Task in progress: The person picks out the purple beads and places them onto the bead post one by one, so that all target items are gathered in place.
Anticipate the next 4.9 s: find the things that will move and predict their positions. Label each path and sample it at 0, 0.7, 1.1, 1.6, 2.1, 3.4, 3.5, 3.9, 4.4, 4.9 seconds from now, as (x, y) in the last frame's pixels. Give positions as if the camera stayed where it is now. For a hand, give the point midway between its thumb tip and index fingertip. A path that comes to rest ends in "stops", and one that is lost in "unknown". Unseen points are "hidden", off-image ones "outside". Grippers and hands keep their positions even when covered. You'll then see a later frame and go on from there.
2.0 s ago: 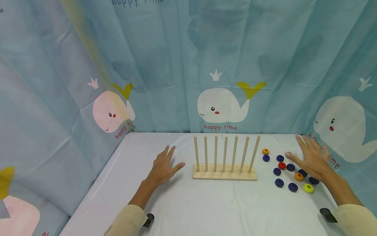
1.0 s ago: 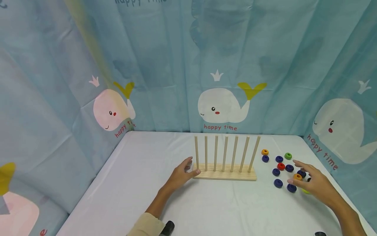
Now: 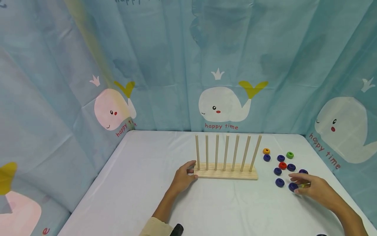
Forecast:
purple bead: (293, 187) (292, 185) (288, 175) (281, 166) (270, 159) (201, 183) stops
right hand: (290, 186) (291, 184) (286, 175) (279, 167) (270, 160) (239, 175) (238, 174) (229, 174) (216, 175) (207, 177)

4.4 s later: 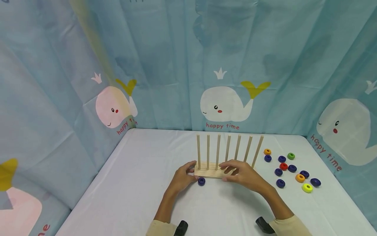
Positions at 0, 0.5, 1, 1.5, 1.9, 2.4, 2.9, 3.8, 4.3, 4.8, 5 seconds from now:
purple bead: (201, 182) (201, 182) (201, 182) (201, 182) (203, 186) (208, 179) (213, 169) (213, 149) (209, 141) (204, 136) (202, 136)
right hand: (217, 175) (208, 176) (201, 180) (198, 184) (198, 187) (205, 180) (209, 171) (209, 151) (206, 144) (201, 137) (199, 137)

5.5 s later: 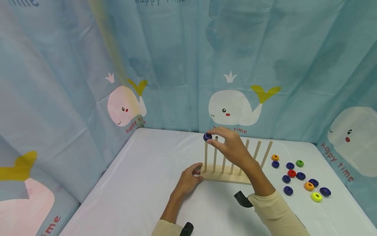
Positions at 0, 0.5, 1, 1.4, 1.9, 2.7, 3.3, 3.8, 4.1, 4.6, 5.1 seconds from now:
purple bead: (207, 137) (207, 136) (206, 170) stops
right hand: (204, 139) (203, 138) (208, 137) (219, 137) (239, 143) (267, 160) (280, 170) (285, 178) (286, 183) (285, 188) (285, 189)

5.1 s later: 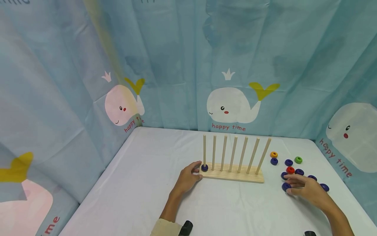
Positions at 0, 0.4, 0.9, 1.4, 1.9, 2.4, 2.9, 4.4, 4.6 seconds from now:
purple bead: (286, 187) (285, 180) (286, 170) (282, 159) (274, 150) (261, 144) (248, 140) (213, 135) (211, 135)
right hand: (284, 186) (283, 180) (284, 171) (281, 160) (274, 153) (260, 146) (246, 142) (210, 136) (207, 136)

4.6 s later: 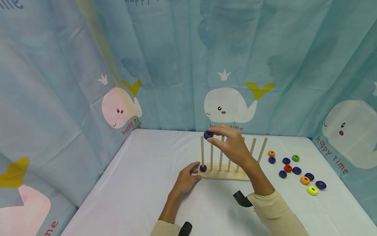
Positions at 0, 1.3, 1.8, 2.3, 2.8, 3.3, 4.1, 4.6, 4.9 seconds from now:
purple bead: (209, 135) (203, 165) stops
right hand: (204, 137) (202, 135) (216, 134) (236, 138) (260, 144) (282, 154) (318, 169) (326, 175) (325, 179)

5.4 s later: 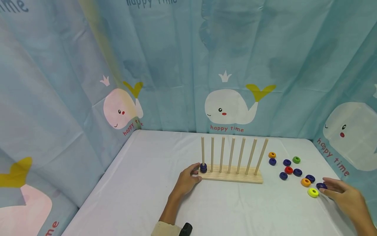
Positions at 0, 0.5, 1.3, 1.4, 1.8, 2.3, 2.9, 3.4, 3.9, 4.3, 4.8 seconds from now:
purple bead: (321, 187) (321, 186) (322, 187) (322, 186) (321, 179) (311, 172) (296, 160) (286, 152) (276, 143) (263, 139) (247, 134)
right hand: (325, 187) (323, 192) (322, 191) (322, 188) (321, 179) (311, 172) (296, 162) (285, 154) (276, 146) (262, 141) (246, 137)

